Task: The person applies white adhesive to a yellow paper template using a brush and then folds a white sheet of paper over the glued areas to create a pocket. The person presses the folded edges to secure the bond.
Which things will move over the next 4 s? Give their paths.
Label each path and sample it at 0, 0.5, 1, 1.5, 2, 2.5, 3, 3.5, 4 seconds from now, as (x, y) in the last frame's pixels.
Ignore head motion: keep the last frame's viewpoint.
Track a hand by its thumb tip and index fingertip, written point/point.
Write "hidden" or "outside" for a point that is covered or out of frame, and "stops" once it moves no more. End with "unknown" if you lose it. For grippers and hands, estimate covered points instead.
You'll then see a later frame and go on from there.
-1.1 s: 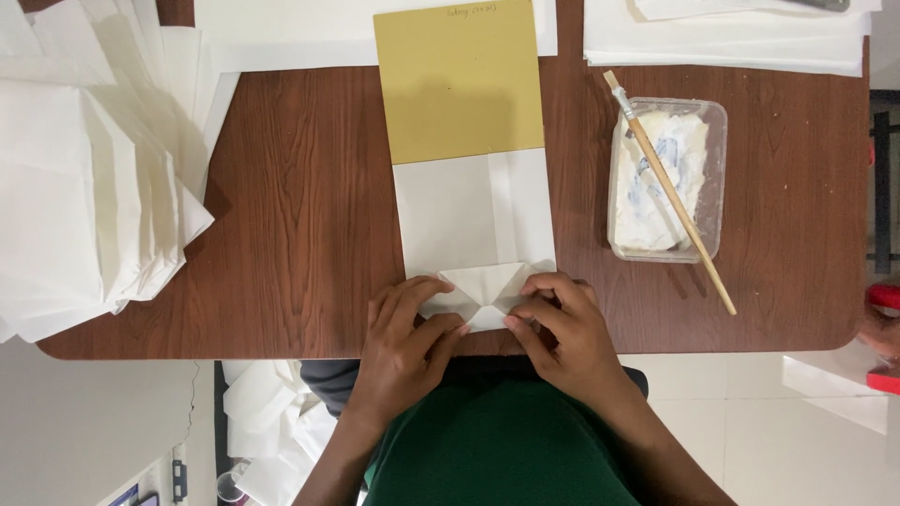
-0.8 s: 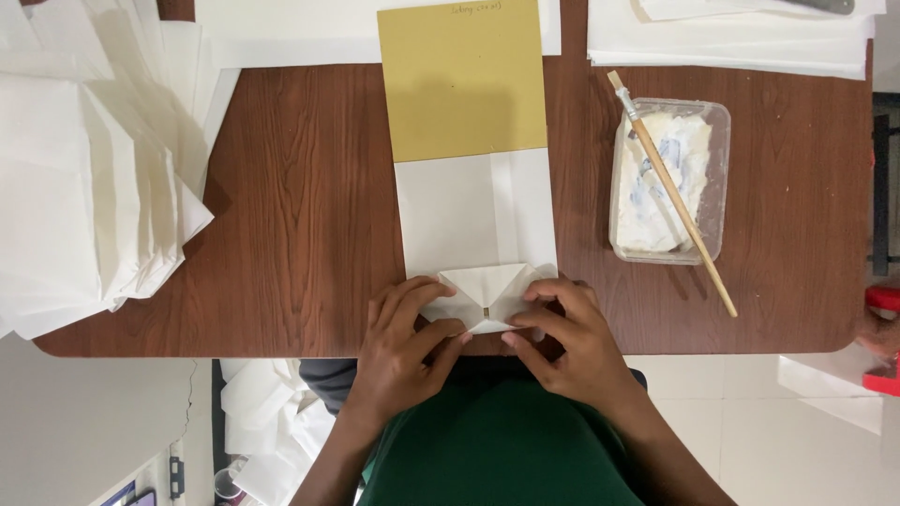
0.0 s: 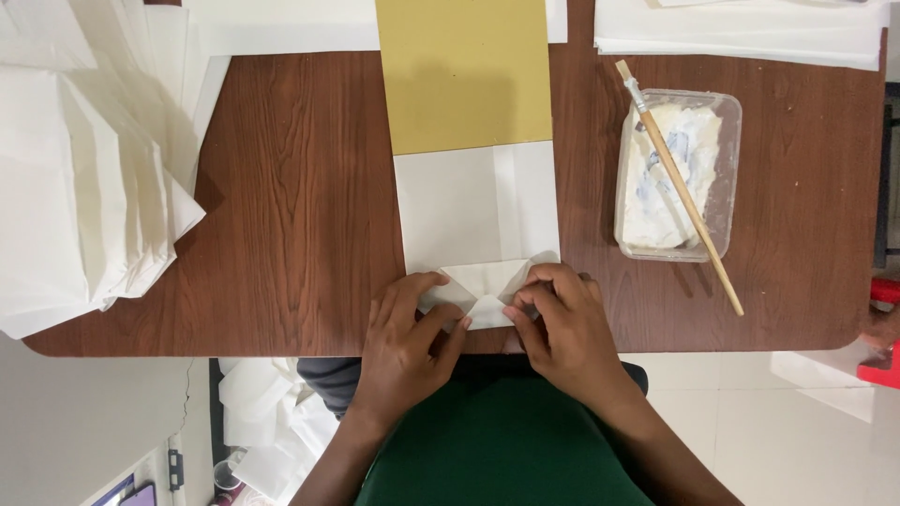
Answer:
white folded paper pocket: (478, 232) (479, 231) (480, 231) (476, 234) (479, 236) (480, 263) (504, 311) (497, 359) (396, 440)
yellow card template: (465, 70) (465, 70) (465, 70) (465, 70) (465, 70) (467, 94) (479, 144) (306, 163) outside
left hand: (465, 316)/(454, 318) (462, 314)/(455, 313) (473, 294)/(464, 264) (459, 311)/(464, 271) (462, 354)/(471, 331) (468, 351)/(475, 347) (499, 396)/(496, 414) (300, 455)/(283, 324) (89, 427)/(92, 489)
right hand: (508, 309)/(519, 304) (507, 303)/(516, 300) (500, 291)/(521, 284) (501, 295)/(506, 256) (526, 337)/(508, 323) (566, 326)/(564, 316) (600, 408)/(551, 383) (564, 447)/(557, 363) (525, 476)/(514, 442)

